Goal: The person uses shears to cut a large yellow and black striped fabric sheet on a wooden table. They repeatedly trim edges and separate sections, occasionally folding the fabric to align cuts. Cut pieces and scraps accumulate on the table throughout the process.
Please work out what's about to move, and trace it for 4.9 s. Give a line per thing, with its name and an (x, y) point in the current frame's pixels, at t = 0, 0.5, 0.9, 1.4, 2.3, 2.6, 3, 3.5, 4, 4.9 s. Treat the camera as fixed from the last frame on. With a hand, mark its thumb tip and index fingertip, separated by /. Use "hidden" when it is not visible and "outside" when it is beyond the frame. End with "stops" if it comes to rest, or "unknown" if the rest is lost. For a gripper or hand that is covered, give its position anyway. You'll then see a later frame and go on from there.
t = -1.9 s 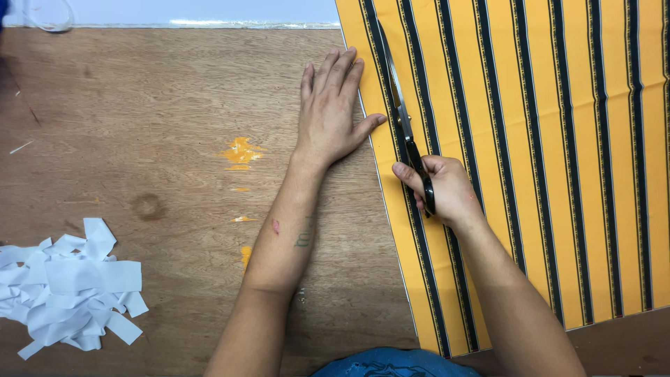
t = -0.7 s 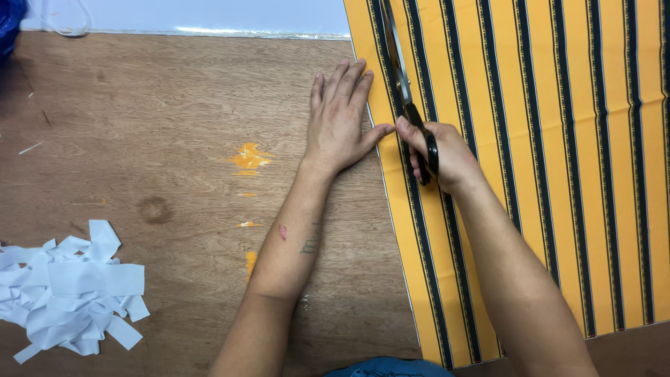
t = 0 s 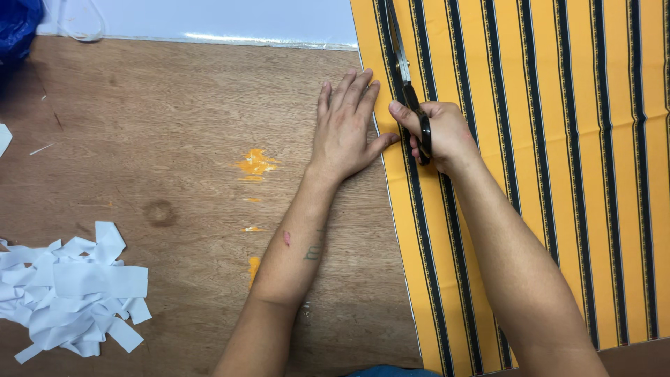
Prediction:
large black-handled shears: (405, 75) (403, 49) (400, 47) (398, 38) outside outside outside outside hidden hidden
narrow yellow and black fabric strip: hidden hidden hidden hidden (430, 236) (434, 286) (435, 246) hidden hidden hidden
left hand: (395, 139)/(373, 81) (396, 136)/(374, 78) (395, 136)/(373, 79) (395, 140)/(373, 83) (405, 266)/(405, 255) (424, 311)/(431, 276) (437, 256)/(430, 247) outside (452, 276)/(454, 266) (348, 188)/(329, 182)
right hand: (392, 104)/(410, 131) (395, 68)/(413, 103) (388, 69)/(406, 100) (384, 58)/(403, 89) outside (637, 376)/outside outside/(666, 355) outside (629, 325)/(625, 327) (608, 311)/(607, 315)

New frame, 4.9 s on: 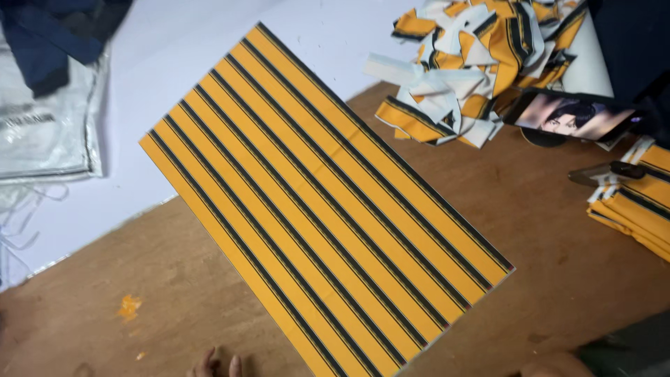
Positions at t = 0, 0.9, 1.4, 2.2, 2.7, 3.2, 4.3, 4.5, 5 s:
left hand: (225, 333)/(211, 336) (236, 311)/(226, 312) (232, 298)/(222, 300) outside outside outside/(304, 374) stops
right hand: (538, 312)/(542, 317) (568, 312)/(571, 318) (573, 325)/(576, 332) outside outside outside outside outside outside

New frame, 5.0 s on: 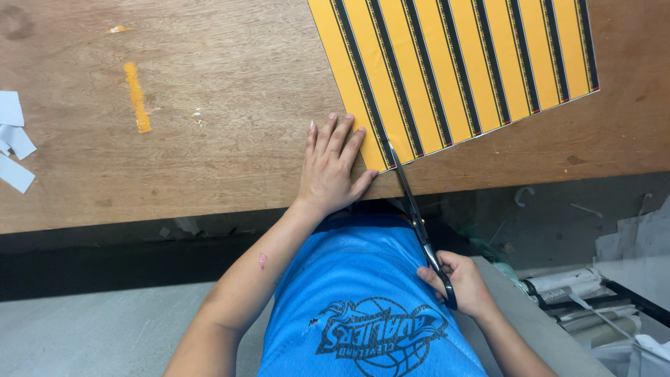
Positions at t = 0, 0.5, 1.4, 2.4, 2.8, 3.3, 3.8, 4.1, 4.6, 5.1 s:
large black-handled shears: (417, 220) (410, 191) (410, 189) (398, 168) (391, 146) (389, 129) (385, 124) (379, 108) (378, 102) (370, 61)
left hand: (374, 172)/(360, 129) (374, 171)/(359, 126) (375, 171)/(358, 125) (374, 172)/(358, 125) (376, 173)/(360, 129) (374, 172)/(360, 126) (355, 115)/(337, 68) (351, 97)/(330, 42) (351, 92)/(331, 39) (351, 89)/(332, 36)
right hand: (420, 271)/(433, 279) (412, 237)/(420, 243) (413, 235)/(421, 241) (395, 210)/(409, 222) (393, 187)/(404, 202) (389, 172)/(396, 185) (388, 171)/(397, 183) (380, 150)/(386, 165) (376, 146)/(391, 162) (369, 105)/(375, 122)

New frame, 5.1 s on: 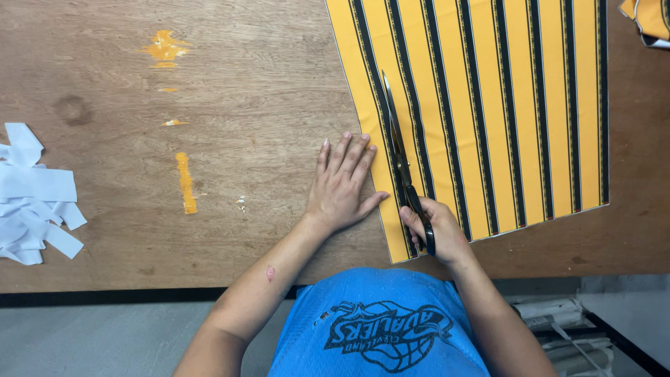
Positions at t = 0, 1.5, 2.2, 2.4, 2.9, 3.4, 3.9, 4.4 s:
large black-handled shears: (403, 165) (391, 122) (388, 96) (384, 95) (380, 47) (382, 43) (377, 9) (374, 5)
left hand: (385, 195)/(371, 146) (369, 122)/(358, 75) (361, 73)/(344, 15) (362, 73)/(345, 14) (360, 71)/(343, 8) (357, 24)/outside outside outside
right hand: (401, 210)/(404, 220) (391, 167)/(395, 184) (379, 136)/(389, 157) (377, 137)/(388, 157) (375, 87)/(382, 115) (373, 87)/(386, 112) (372, 47)/(383, 80) (363, 51)/(377, 79)

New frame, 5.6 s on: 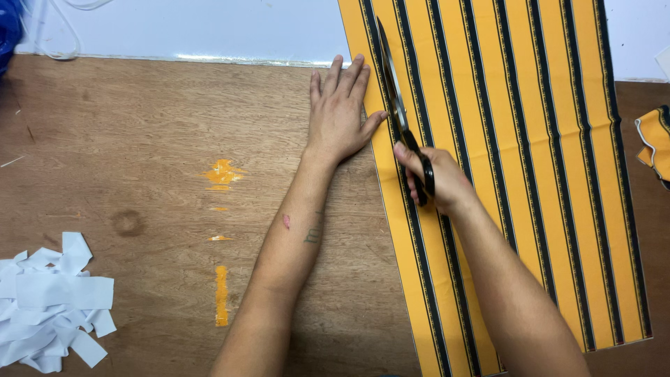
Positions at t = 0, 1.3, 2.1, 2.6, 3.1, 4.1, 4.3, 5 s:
large black-handled shears: (401, 116) (391, 79) (392, 76) (387, 55) (385, 50) (388, 38) (420, 71) outside
narrow yellow and black fabric strip: hidden hidden hidden hidden hidden hidden (396, 169) (384, 202)
left hand: (383, 115)/(363, 66) (383, 113)/(361, 63) (377, 114)/(361, 65) (382, 115)/(362, 64) (381, 114)/(363, 64) (387, 113)/(368, 61) (387, 107)/(368, 59) (365, 145)/(362, 145)
right hand: (396, 146)/(410, 173) (389, 95)/(401, 131) (380, 108)/(396, 131) (381, 76)/(400, 110) (377, 76)/(396, 104) (377, 63)/(395, 93) (409, 105)/(418, 131) (623, 372)/outside

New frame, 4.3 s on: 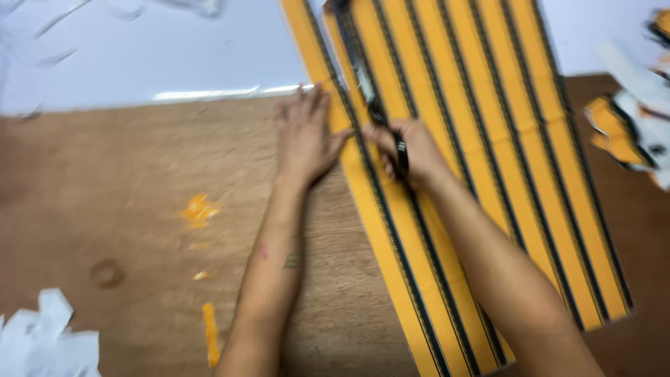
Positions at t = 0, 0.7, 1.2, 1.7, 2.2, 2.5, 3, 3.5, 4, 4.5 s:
large black-handled shears: (371, 96) outside outside outside (669, 317) (659, 311) outside (661, 342) outside outside
yellow and black striped fabric sheet: (466, 147) (466, 147) (466, 147) (466, 147) (466, 147) (476, 142) (505, 170) (504, 199) (434, 170) (427, 147)
narrow yellow and black fabric strip: (368, 188) (369, 221) (412, 318) (359, 270) outside stops
left hand: (351, 132)/(326, 93) (339, 170)/(336, 171) (417, 351)/(413, 309) (367, 294)/(358, 286) (668, 265)/(664, 216) (501, 310)/(496, 276) (478, 331)/(468, 295) (416, 210)/(416, 179) (349, 22)/outside (368, 2)/outside
right hand: (367, 128)/(382, 150) (650, 356)/(643, 363) (642, 338)/(633, 347) (629, 340)/(620, 343) (621, 334)/(612, 336) (610, 331)/(604, 333) (646, 322)/(637, 322) (639, 330)/(638, 330) (622, 336)/(612, 338) (625, 330)/(613, 333)

